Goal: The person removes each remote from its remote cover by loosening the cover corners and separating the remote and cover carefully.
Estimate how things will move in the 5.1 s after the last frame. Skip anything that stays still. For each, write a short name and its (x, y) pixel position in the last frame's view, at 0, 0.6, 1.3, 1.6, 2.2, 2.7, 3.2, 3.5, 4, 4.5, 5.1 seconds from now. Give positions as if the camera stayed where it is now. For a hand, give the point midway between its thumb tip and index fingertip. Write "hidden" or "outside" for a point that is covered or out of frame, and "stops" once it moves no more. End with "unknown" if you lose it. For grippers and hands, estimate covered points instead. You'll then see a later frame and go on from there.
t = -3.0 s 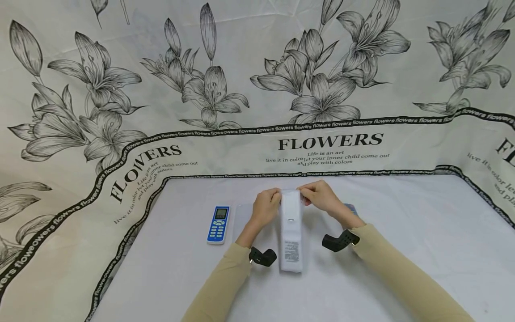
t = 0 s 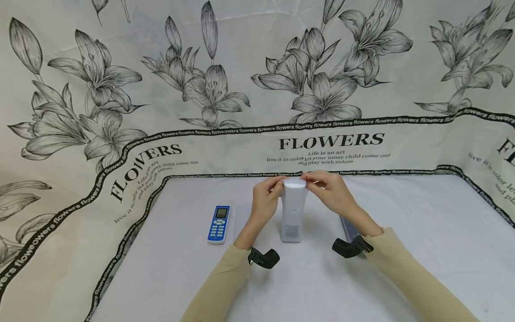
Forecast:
left hand: (292, 180) (290, 181) (290, 186) (290, 191) (292, 201) (294, 199) (293, 201) stops
right hand: (311, 180) (310, 181) (308, 187) (307, 190) (309, 203) (312, 202) (312, 203) stops

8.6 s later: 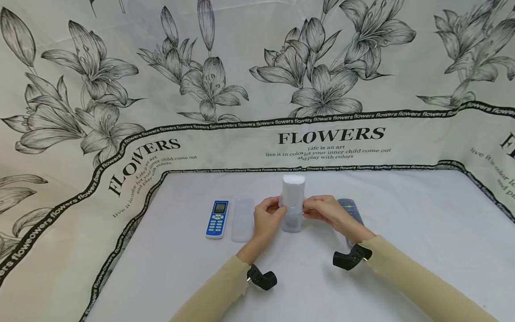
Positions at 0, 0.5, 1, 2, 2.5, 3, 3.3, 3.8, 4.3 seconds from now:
white remote control: (293, 202) (293, 203) (293, 205) (293, 205) (293, 205) (293, 204) (293, 204) (294, 212) (293, 218)
translucent silicone remote cover: (292, 216) (292, 217) (292, 219) (293, 219) (292, 220) (292, 220) (292, 222) (292, 225) (293, 227)
left hand: (292, 203) (290, 206) (292, 208) (292, 211) (292, 212) (292, 212) (292, 213) stops
right hand: (308, 205) (308, 207) (308, 209) (308, 212) (308, 214) (308, 215) (308, 216) (309, 220) (309, 222)

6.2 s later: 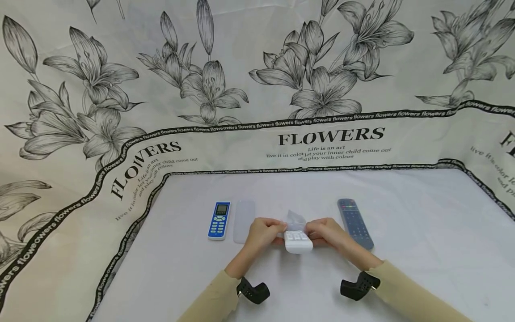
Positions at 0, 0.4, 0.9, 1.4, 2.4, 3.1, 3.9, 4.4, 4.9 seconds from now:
white remote control: (297, 238) (294, 238) (295, 234) (293, 230) (293, 227) (294, 228) (296, 229) (296, 225) (297, 224)
translucent silicone remote cover: (296, 222) (294, 219) (293, 208) (293, 205) (294, 205) (299, 207) (304, 208) (303, 205) (303, 203)
left hand: (293, 226) (292, 220) (291, 210) (291, 206) (299, 218) stops
right hand: (311, 229) (310, 225) (309, 211) (312, 202) (312, 197) (303, 190) (304, 189) (307, 184) (308, 180)

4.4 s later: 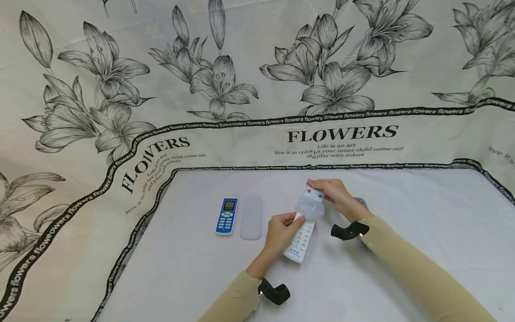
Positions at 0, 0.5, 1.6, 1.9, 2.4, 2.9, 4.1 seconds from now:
left hand: (310, 216) (311, 216) (313, 216) (312, 217) (313, 220) (316, 226) (309, 218)

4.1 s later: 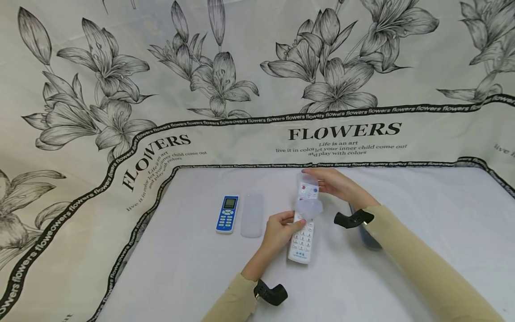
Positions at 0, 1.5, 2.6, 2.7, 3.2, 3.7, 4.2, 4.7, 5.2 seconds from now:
translucent silicone remote cover: (308, 198) (308, 197) (299, 191) (300, 191) (300, 191) (304, 190) (306, 187) (301, 186) (301, 189)
right hand: (312, 172) (310, 172) (312, 181) (313, 180) (311, 176) (317, 175) (318, 169) (314, 181) (312, 183)

